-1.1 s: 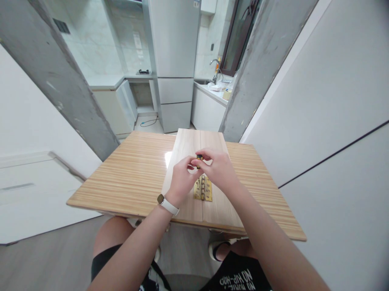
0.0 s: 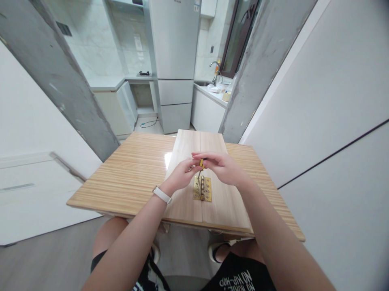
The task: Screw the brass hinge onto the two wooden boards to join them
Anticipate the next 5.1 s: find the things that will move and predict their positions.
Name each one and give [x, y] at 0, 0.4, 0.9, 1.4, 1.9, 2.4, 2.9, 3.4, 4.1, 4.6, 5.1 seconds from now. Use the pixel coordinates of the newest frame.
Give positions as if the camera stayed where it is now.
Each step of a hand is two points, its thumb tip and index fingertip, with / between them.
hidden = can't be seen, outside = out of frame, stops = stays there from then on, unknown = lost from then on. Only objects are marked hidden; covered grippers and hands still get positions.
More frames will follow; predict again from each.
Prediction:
left hand: [203, 167]/[209, 165] [201, 169]/[203, 165] [200, 168]/[201, 164] [201, 167]/[204, 164] [201, 167]/[204, 164] [201, 168]/[202, 164] [203, 168]/[201, 165] [201, 167]/[202, 164] [203, 169]/[203, 165] [202, 171]/[200, 165] [199, 169]/[202, 168]
right hand: [203, 162]/[192, 159] [199, 163]/[191, 160] [195, 160]/[194, 157] [195, 161]/[197, 156] [202, 161]/[191, 155] [201, 161]/[193, 158] [198, 161]/[196, 156] [195, 161]/[196, 158] [202, 163]/[193, 160] [200, 162]/[196, 161] [195, 164]/[194, 159]

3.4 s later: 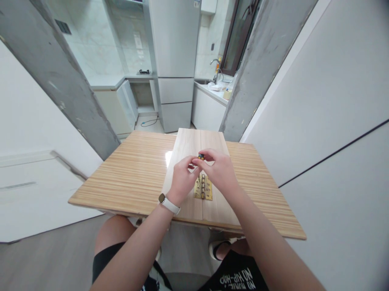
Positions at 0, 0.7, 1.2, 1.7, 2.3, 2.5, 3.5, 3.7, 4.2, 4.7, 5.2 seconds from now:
left hand: [202, 165]/[203, 162] [204, 167]/[204, 164] [203, 170]/[200, 163] [200, 168]/[203, 167] [202, 168]/[203, 167] [203, 168]/[203, 168] [200, 169]/[201, 166] [199, 169]/[201, 168] [201, 166]/[196, 171] [202, 168]/[200, 167] [202, 168]/[201, 168]

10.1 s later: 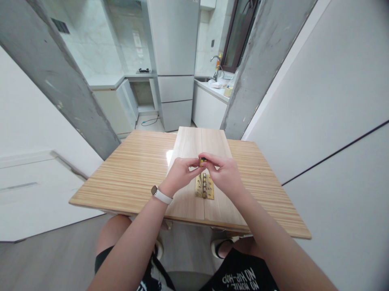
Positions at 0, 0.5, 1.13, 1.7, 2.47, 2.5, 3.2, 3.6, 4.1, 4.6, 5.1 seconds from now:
yellow and black screwdriver: [202, 165] [200, 165] [200, 165] [201, 165] [206, 162] [206, 162] [253, 176] [239, 202] [216, 204] stops
small metal screw: hidden hidden hidden hidden hidden hidden [194, 165] [210, 173] [210, 175] stops
left hand: [205, 167]/[205, 168] [204, 168]/[203, 165] [205, 167]/[203, 168] [204, 167]/[203, 169] [184, 164]/[186, 161] [184, 164]/[186, 162] [191, 166]/[194, 167] [209, 171]/[212, 173] [208, 172]/[210, 175] [209, 172]/[211, 175] [212, 173]/[212, 177]
right hand: [205, 162]/[198, 157] [203, 164]/[195, 158] [203, 162]/[195, 159] [203, 164]/[197, 158] [204, 164]/[203, 152] [204, 164]/[204, 151] [247, 175]/[248, 162] [230, 197]/[229, 190] [208, 199]/[208, 191] stops

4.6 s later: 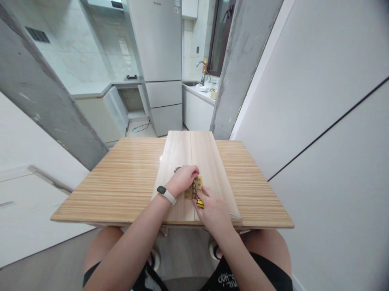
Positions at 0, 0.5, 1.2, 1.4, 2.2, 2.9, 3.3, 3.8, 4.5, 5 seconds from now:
yellow and black screwdriver: [203, 205] [203, 205] [236, 176] [223, 163] [209, 161] [205, 159] [203, 163] stops
left hand: [196, 174]/[198, 176] [199, 174]/[200, 178] [199, 178]/[205, 174] [198, 178]/[205, 172] [198, 178]/[204, 170] [197, 178]/[203, 171] [197, 178]/[203, 173] [197, 178]/[202, 174] stops
right hand: [196, 200]/[196, 194] [197, 200]/[196, 195] [237, 161]/[231, 174] [229, 146]/[225, 160] [209, 147]/[209, 160] [210, 144]/[201, 147] [202, 149]/[203, 151] [203, 148]/[201, 151] [207, 148]/[201, 153] [201, 149]/[202, 152]

